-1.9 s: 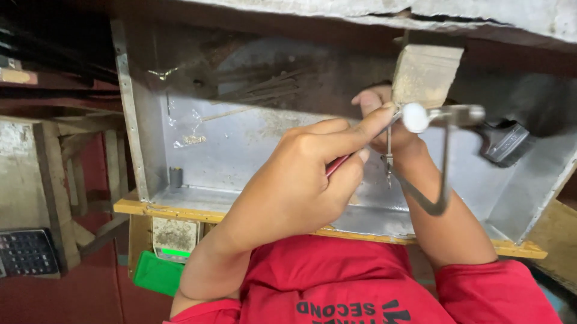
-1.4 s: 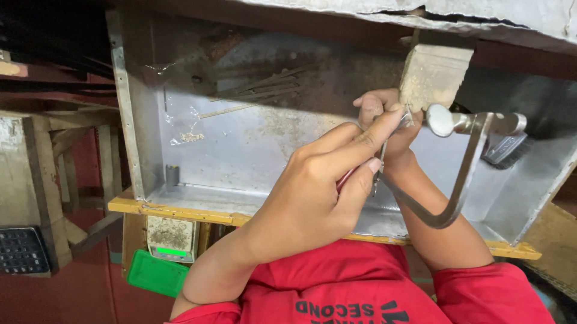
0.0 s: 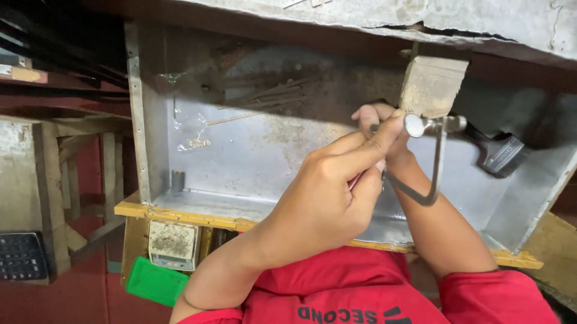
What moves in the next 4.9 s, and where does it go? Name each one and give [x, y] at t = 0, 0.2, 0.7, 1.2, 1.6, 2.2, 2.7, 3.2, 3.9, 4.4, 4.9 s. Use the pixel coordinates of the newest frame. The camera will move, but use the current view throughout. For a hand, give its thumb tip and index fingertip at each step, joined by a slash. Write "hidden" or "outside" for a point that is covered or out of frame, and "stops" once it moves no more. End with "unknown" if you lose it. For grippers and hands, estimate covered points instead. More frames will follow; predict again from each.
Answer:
metal jeweler's saw: [440, 153] [471, 171] [433, 152] [483, 174] [436, 149] [416, 134] [430, 131] [503, 162] [499, 213] [500, 219] [474, 237]
red-handled pliers: [354, 180] [355, 180] [355, 181] [353, 182] [358, 180] [363, 181] [368, 187] [351, 198] [344, 213] [346, 170] [341, 122]
small silver metal piece: hidden [410, 121] [410, 122] [411, 122] [413, 125] [417, 131] [421, 135] [401, 152] [390, 163] hidden hidden
left hand: [369, 167]/[404, 124] [371, 167]/[405, 119] [371, 167]/[404, 125] [371, 168]/[407, 120] [376, 171]/[413, 128] [384, 173]/[413, 132] [386, 178]/[416, 131] [368, 194]/[394, 149] [362, 206]/[386, 163] [352, 188]/[380, 163] [336, 144]/[337, 145]
right hand: [367, 107]/[359, 120] [391, 104]/[364, 113] [364, 106]/[356, 122] [367, 100]/[360, 116] [367, 103]/[362, 117] [362, 114]/[359, 117] [358, 120]/[374, 137] [381, 131]/[368, 130] [400, 156]/[396, 157] [416, 142]/[416, 150] [411, 163]/[394, 169]

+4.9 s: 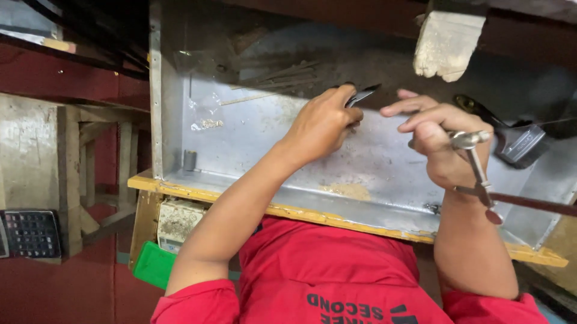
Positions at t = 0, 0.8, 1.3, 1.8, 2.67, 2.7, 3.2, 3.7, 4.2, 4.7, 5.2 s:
metal jeweler's saw: [485, 194] [459, 180] [478, 163] [483, 167] [477, 185] [477, 185] [490, 173] [504, 183] [481, 183] [493, 129] [506, 146]
red-handled pliers: [352, 100] [348, 103] [349, 117] [346, 105] [359, 143] [359, 143] [353, 156] [366, 165] [364, 161] [362, 130] [363, 130]
small silver metal piece: hidden [372, 108] [378, 122] [381, 125] [406, 108] [405, 107] [405, 124] [417, 121] [420, 102] [417, 72] [415, 60]
left hand: [346, 123]/[347, 123] [365, 107]/[365, 110] [374, 122]/[386, 107] [362, 107]/[377, 89] [365, 135]/[401, 104] [365, 135]/[401, 104] [357, 154]/[404, 118] [361, 166]/[414, 121] [384, 147]/[412, 102] [379, 116]/[411, 62] [380, 117]/[411, 58]
right hand: [420, 121]/[403, 133] [404, 112]/[402, 111] [385, 121]/[384, 122] [391, 121]/[387, 127] [413, 109]/[408, 112] [412, 110]/[407, 112] [412, 110]/[410, 115] [428, 114]/[425, 129] [431, 115]/[418, 120] [383, 86]/[395, 108] [407, 88]/[398, 103]

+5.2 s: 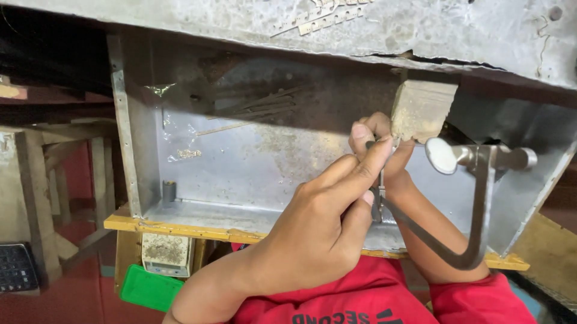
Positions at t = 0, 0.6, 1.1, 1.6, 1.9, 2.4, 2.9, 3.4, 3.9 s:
metal jeweler's saw: [481, 198] [484, 206] [486, 205] [497, 224] [462, 191] [495, 213] [446, 184] [444, 188] [473, 206]
right hand: [388, 135]/[379, 143] [384, 138]/[384, 141] [405, 128]/[381, 135] [407, 136]/[389, 134] [390, 132]/[385, 139] [390, 141]/[390, 136] [374, 151]/[382, 141] [364, 121]/[373, 141] [388, 122]/[376, 132]

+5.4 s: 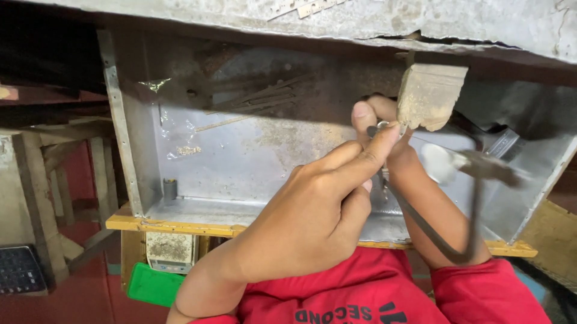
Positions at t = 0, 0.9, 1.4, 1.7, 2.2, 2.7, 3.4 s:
metal jeweler's saw: [475, 209] [471, 216] [427, 170] [450, 191] [427, 169] [448, 191] [425, 168]
left hand: [359, 187]/[397, 125] [345, 177]/[396, 127] [346, 179]/[391, 133] stops
right hand: [352, 105]/[374, 136] [354, 107]/[379, 131] [355, 107]/[374, 131] [354, 104]/[377, 131] [358, 108]/[381, 132] [367, 111]/[373, 116] [374, 115]/[372, 122]

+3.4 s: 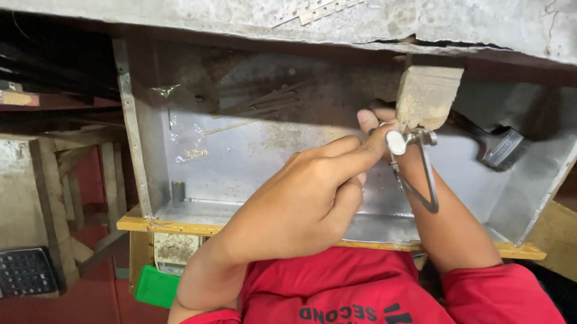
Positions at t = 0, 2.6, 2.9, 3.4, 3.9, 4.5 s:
metal jeweler's saw: [427, 167] [477, 194] [502, 211] [439, 166] [438, 175] [434, 170]
left hand: [348, 179]/[396, 135] [351, 180]/[387, 126] [350, 179]/[390, 125] [351, 178]/[388, 126] [348, 178]/[389, 130] [348, 181]/[385, 133]
right hand: [376, 116]/[374, 123] [360, 108]/[376, 127] [367, 105]/[380, 128] [359, 107]/[359, 127] [360, 113]/[358, 123] [362, 106]/[360, 122]

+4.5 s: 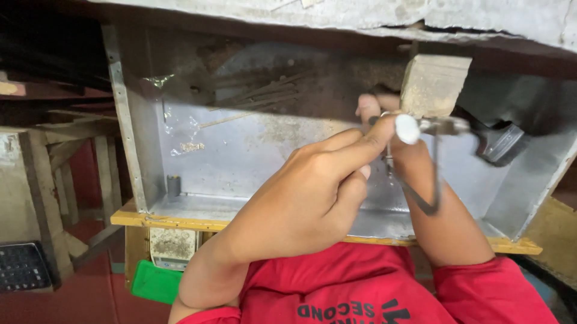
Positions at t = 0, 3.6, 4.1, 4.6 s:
metal jeweler's saw: [436, 164] [468, 162] [516, 198] [458, 163]
left hand: [355, 173]/[395, 123] [379, 175]/[406, 119] stops
right hand: [364, 98]/[362, 115] [418, 102]/[407, 124] [377, 112]/[389, 117] [371, 95]/[366, 115]

